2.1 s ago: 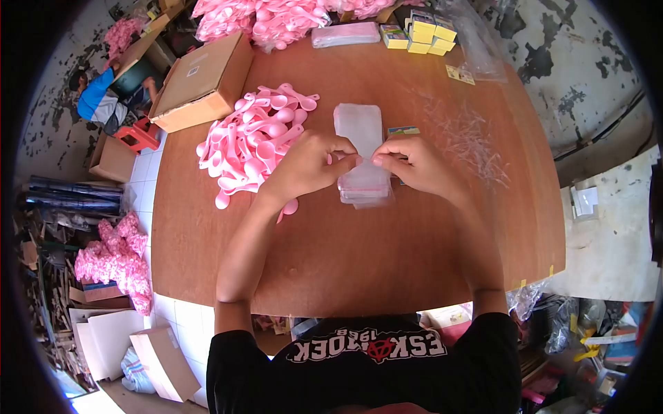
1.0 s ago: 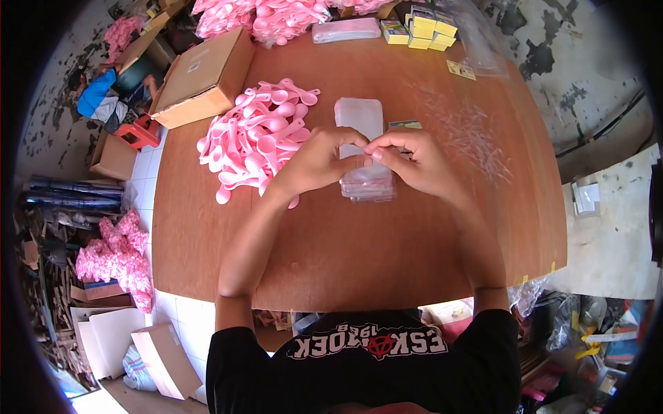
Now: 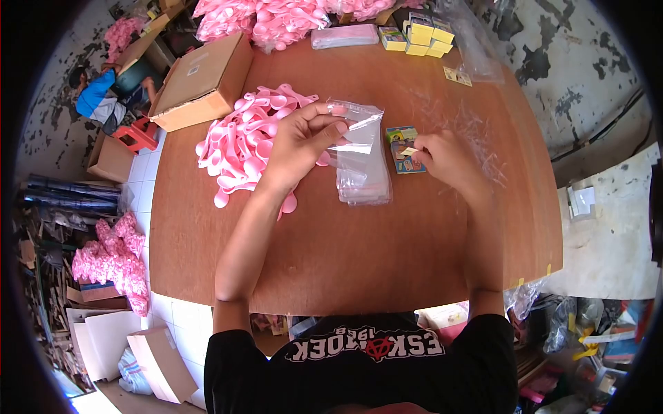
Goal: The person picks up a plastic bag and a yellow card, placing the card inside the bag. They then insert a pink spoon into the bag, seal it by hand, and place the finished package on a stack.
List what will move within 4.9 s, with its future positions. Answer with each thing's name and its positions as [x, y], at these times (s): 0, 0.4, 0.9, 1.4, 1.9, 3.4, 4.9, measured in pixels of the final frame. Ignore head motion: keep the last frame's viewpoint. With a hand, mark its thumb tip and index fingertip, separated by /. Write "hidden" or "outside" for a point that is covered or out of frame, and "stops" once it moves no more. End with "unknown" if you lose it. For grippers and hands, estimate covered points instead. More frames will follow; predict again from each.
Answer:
clear plastic bag: [354, 140] [356, 145] [358, 168] [363, 177] [367, 188] [327, 158] [355, 190]
yellow card with printed front: [406, 149] [416, 115] [399, 137] [373, 170] [364, 192] [320, 190] [342, 213]
pink plastic spoon: hidden hidden hidden hidden hidden [431, 91] [369, 170]
left hand: [343, 123]/[345, 108] [350, 131]/[353, 117] [365, 155]/[373, 137] [376, 163]/[385, 144] [383, 167]/[396, 152] [349, 154]/[347, 96] [370, 151]/[374, 132]
right hand: [417, 153]/[421, 151] [452, 111]/[446, 100] [433, 123]/[427, 108] [401, 153]/[396, 144] [380, 194]/[373, 185] [441, 77]/[469, 55] [378, 133]/[383, 127]

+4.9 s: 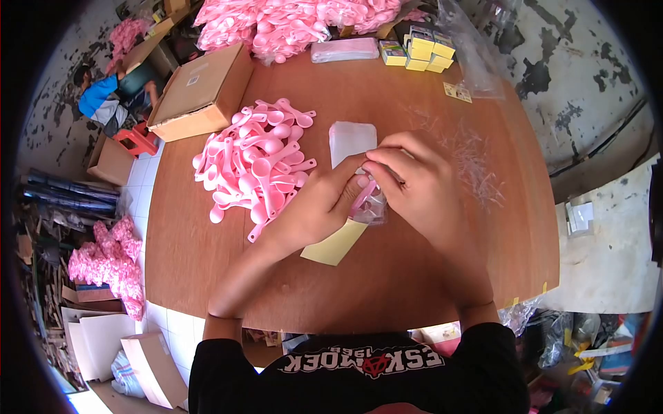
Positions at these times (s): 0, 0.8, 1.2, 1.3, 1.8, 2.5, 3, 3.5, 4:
clear plastic bag: [347, 217] [354, 196] [345, 179] [349, 180] [357, 196] [369, 193] [359, 186] [363, 193] [362, 214]
yellow card with printed front: [334, 240] [344, 216] [335, 205] [338, 206] [347, 218] [365, 211] [358, 195] [363, 207] [361, 223]
pink plastic spoon: [362, 197] [365, 185] [353, 171] [358, 173] [369, 187] [370, 189] [361, 172] [365, 173] [365, 180]
left hand: [363, 177]/[369, 157] [351, 175]/[368, 143] [334, 149]/[342, 118] [343, 153]/[347, 116] [355, 171]/[359, 120] [378, 214]/[376, 154] [372, 186]/[372, 166] [347, 158]/[355, 149] [330, 168]/[347, 162]
right hand: [372, 160]/[377, 154] [442, 132]/[445, 134] [520, 130]/[514, 122] [523, 126]/[516, 118] [386, 162]/[384, 155] [386, 149]/[383, 143] [388, 166]/[383, 133] [383, 161]/[376, 150] [398, 171]/[382, 167]

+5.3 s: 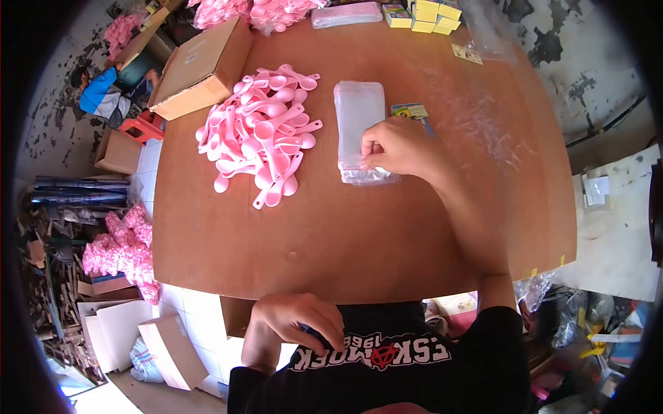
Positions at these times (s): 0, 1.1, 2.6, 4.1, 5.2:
clear plastic bag: [363, 132] [348, 94] [347, 133] [358, 143] [340, 155]
yellow card with printed front: [412, 119] [408, 132] [392, 84] [376, 130] [349, 143]
left hand: [325, 349]/[339, 345] [329, 99]/[320, 90] [347, 121]/[325, 55] [365, 137]/[373, 120] [354, 124]/[361, 112]
right hand: [367, 163]/[375, 153] [409, 149]/[410, 137] [428, 69]/[421, 67] [400, 103]/[397, 102] [384, 123]/[380, 110]

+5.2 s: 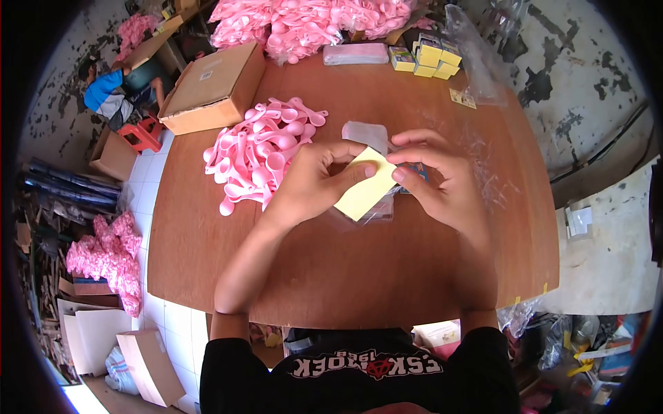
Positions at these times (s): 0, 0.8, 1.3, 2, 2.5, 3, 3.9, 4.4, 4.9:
clear plastic bag: [357, 194] [355, 199] [359, 214] [271, 156] [246, 155] [271, 144] [348, 188] [347, 195] [363, 193]
yellow card with printed front: [366, 184] [362, 195] [349, 219] [252, 178] [233, 180] [258, 170] [337, 201] [335, 209] [354, 206]
pink plastic spoon: hidden hidden hidden hidden hidden [386, 113] [387, 154] [391, 161] [374, 175]
left hand: [372, 167]/[376, 157] [375, 171]/[381, 158] [385, 186]/[392, 168] [263, 153]/[262, 128] [241, 160]/[238, 130] [270, 145]/[266, 114] [359, 186]/[360, 157] [362, 197]/[363, 167] [369, 192]/[372, 145]
right hand: [398, 170]/[396, 158] [393, 182]/[388, 167] [385, 208]/[382, 193] [353, 183]/[347, 141] [270, 197]/[285, 192] [391, 113]/[388, 111] [422, 129]/[402, 126] [426, 136]/[409, 124] [395, 153]/[401, 144]

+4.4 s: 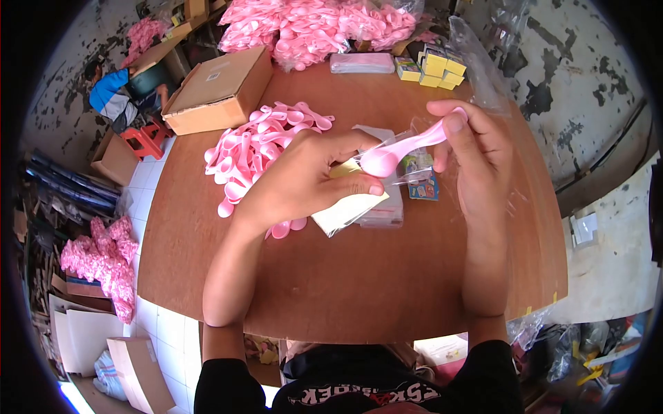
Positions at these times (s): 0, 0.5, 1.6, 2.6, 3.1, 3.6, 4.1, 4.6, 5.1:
clear plastic bag: [360, 184] [380, 179] [395, 181] [382, 209] [390, 199] [390, 212] [359, 151] [363, 170] [385, 165]
yellow card with printed front: [347, 200] [370, 194] [375, 206] [370, 227] [369, 232] [368, 237] [349, 190] [354, 192] [381, 182]
pink plastic spoon: [411, 143] [394, 157] [399, 179] [389, 202] [390, 209] [392, 216] [362, 164] [373, 168] [401, 145]
left hand: [378, 187]/[379, 155] [385, 181]/[388, 130] [400, 192]/[405, 128] [394, 163]/[403, 157] [386, 171]/[394, 151] [391, 189]/[410, 167] [351, 118]/[349, 98] [366, 131]/[364, 127] [391, 180]/[392, 140]
right hand: [448, 114]/[429, 106] [416, 133]/[422, 124] [453, 125]/[460, 93] [430, 145]/[423, 136] [411, 154]/[406, 144] [443, 144]/[450, 144] [504, 126]/[498, 121] [386, 165]/[383, 143] [418, 129]/[408, 121]

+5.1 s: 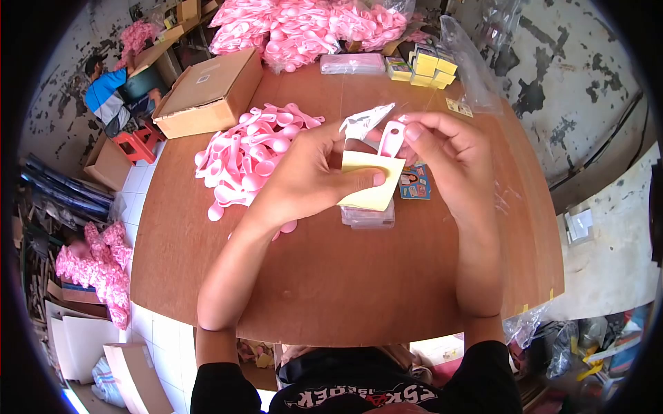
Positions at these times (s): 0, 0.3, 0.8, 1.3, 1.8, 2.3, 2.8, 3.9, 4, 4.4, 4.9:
clear plastic bag: [373, 164] [377, 170] [367, 183] [368, 189] [367, 188] [367, 184] [266, 283] hidden hidden hidden hidden
yellow card with printed front: [370, 181] [376, 186] [366, 201] [365, 206] [363, 207] [364, 203] [287, 321] hidden hidden hidden hidden
pink plastic spoon: [390, 143] [394, 143] [387, 148] [388, 157] [385, 159] [384, 155] [275, 256] hidden hidden hidden hidden
left hand: [380, 179]/[381, 138] [347, 123]/[352, 112] [339, 123]/[342, 111] [325, 130]/[348, 128] [331, 131]/[344, 128] [342, 127]/[338, 91] [226, 274]/[191, 146] [332, 398]/[340, 392] [327, 400]/[336, 397] [340, 393]/[344, 387] [346, 396]/[348, 394]
right hand: [406, 126]/[397, 118] [411, 123]/[400, 114] [409, 132]/[396, 124] [417, 146]/[402, 139] [407, 160]/[398, 146] [398, 161]/[397, 144] [443, 149]/[435, 109] [381, 206]/[382, 203] [383, 205]/[383, 202] [387, 197]/[387, 194] [391, 195]/[390, 190]

